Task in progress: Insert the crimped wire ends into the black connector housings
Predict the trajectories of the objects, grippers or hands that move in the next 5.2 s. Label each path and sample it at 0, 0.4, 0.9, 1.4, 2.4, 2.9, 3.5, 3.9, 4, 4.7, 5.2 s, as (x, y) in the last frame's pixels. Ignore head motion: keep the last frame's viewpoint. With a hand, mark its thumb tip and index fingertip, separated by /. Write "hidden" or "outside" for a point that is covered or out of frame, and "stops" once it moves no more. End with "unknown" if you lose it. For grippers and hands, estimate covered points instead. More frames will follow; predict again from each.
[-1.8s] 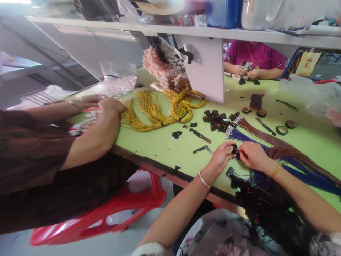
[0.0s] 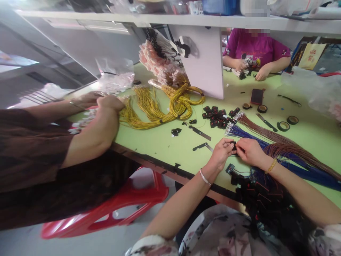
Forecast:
black connector housing: (234, 146) (235, 147) (241, 144) (239, 145) (237, 144) (238, 146) hidden hidden hidden hidden hidden
black connector housing: (193, 122) (193, 122) (193, 122) (193, 122) (193, 122) (193, 122) (193, 122) (193, 122) (195, 123) (208, 128) (218, 131)
brown crimped wire: hidden hidden hidden (238, 119) (243, 142) (243, 145) hidden hidden hidden hidden hidden
left hand: (235, 144)/(232, 142) (237, 145)/(233, 143) (244, 142)/(241, 141) (241, 143)/(238, 142) (237, 143)/(237, 140) (239, 144)/(238, 142) (274, 196)/(291, 195) (228, 139)/(233, 135) (202, 124)/(205, 121) (188, 127)/(191, 124) (218, 132)/(219, 126)
right hand: (239, 148)/(239, 152) (238, 148)/(239, 150) (245, 125)/(246, 126) (239, 120)/(239, 122) (245, 145)/(246, 146) (244, 145)/(244, 147) (243, 145)/(243, 146) (239, 153)/(238, 152) (239, 153)/(238, 152) (241, 148)/(242, 150) (241, 147)/(242, 149)

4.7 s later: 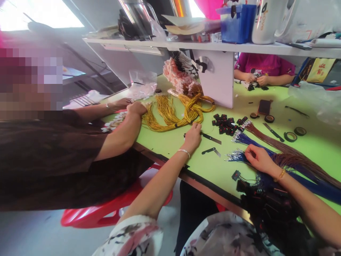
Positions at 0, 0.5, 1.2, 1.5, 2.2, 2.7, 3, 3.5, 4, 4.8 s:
black connector housing: (217, 134) (227, 138) (242, 149) (243, 149) (243, 151) (242, 150) (243, 151) stops
dark blue crimped wire: hidden hidden hidden hidden hidden hidden (243, 132) (249, 151) (249, 151) (248, 153)
left hand: (199, 132)/(202, 130) (226, 138)/(227, 133) (242, 149)/(243, 145) (244, 149)/(243, 146) (246, 152)/(243, 149) stops
right hand: (247, 155)/(248, 157) (248, 154)/(248, 156) (248, 154)/(250, 157) (249, 154)/(250, 157) (249, 149)/(249, 153) (257, 138)/(258, 141) (245, 135)/(246, 137) (251, 151)/(254, 156) (250, 153)/(253, 157) (248, 155)/(249, 159)

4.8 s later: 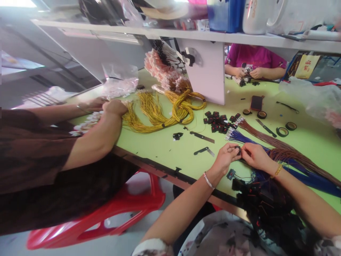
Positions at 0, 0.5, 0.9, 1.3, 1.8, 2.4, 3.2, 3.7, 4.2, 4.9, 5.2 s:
brown crimped wire: hidden hidden hidden (244, 122) (244, 139) (245, 149) (246, 149) hidden hidden hidden hidden
left hand: (241, 149)/(238, 148) (241, 149)/(238, 147) (244, 151)/(241, 148) (244, 151)/(241, 148) (241, 150)/(241, 148) (240, 150)/(240, 147) (245, 154)/(244, 150) (263, 174)/(269, 170) (219, 132)/(225, 127) (227, 141)/(227, 136) (231, 146)/(233, 140)
right hand: (242, 152)/(244, 156) (248, 130)/(249, 131) (248, 125)/(248, 126) (246, 122)/(247, 123) (244, 140)/(245, 142) (246, 151)/(248, 152) (247, 147)/(249, 152) (242, 156)/(243, 158) (242, 154)/(243, 156) (236, 148)/(237, 151) (238, 150)/(241, 153)

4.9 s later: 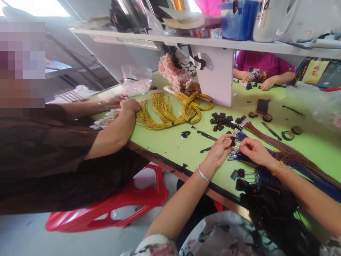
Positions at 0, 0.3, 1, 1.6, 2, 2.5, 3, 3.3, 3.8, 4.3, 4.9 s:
black connector housing: (232, 142) (236, 145) (238, 147) (237, 150) (236, 150) (237, 150) (238, 150) (237, 149) (237, 150) stops
dark blue crimped wire: hidden hidden hidden hidden hidden hidden (243, 130) (243, 139) (243, 149) (242, 151) hidden
left hand: (233, 141)/(232, 136) (237, 146)/(238, 141) (239, 148)/(237, 144) (240, 149)/(238, 147) (239, 148)/(237, 145) (240, 149)/(238, 147) (241, 150)/(239, 147) (239, 149)/(237, 146) (238, 149)/(237, 146) (240, 150)/(238, 148) (241, 150)/(239, 147)
right hand: (241, 149)/(242, 151) (243, 150)/(246, 153) (243, 150)/(246, 154) (241, 154)/(244, 159) (251, 139)/(252, 141) (252, 135)/(253, 137) (244, 130)/(246, 133) (244, 141)/(247, 143) (244, 152)/(248, 154) (243, 153)/(246, 156) (248, 128)/(248, 129)

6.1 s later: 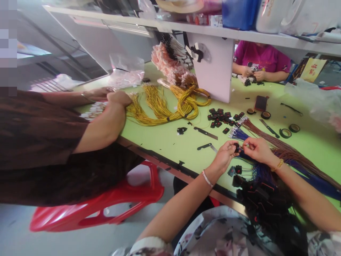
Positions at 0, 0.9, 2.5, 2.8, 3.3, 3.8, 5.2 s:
black connector housing: (226, 131) (226, 131) (225, 132) (236, 138) (238, 142) (239, 143) (241, 145)
left hand: (238, 146)/(237, 144) (239, 148)/(238, 146) (228, 135)/(228, 131) (238, 139)/(238, 134) (238, 143)/(239, 138) (239, 144)/(240, 140) (242, 145)/(241, 142)
right hand: (244, 148)/(244, 149) (243, 151)/(242, 152) (244, 145)/(244, 147) (244, 145)/(246, 146) (244, 145)/(246, 148) (244, 147)/(247, 150) (252, 139)/(254, 142)

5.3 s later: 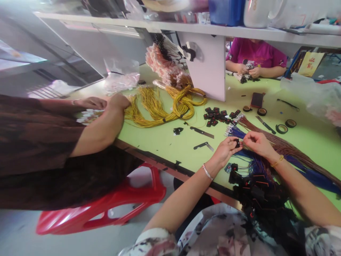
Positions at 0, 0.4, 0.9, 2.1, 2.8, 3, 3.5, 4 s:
brown crimped wire: hidden hidden hidden (245, 122) (241, 129) (243, 142) stops
right hand: (244, 141)/(246, 144) (243, 145)/(244, 147) (241, 145)/(240, 147) (247, 122)/(250, 124) (242, 131)/(243, 132) (245, 143)/(247, 145) (244, 144)/(247, 146) (243, 147)/(244, 149)

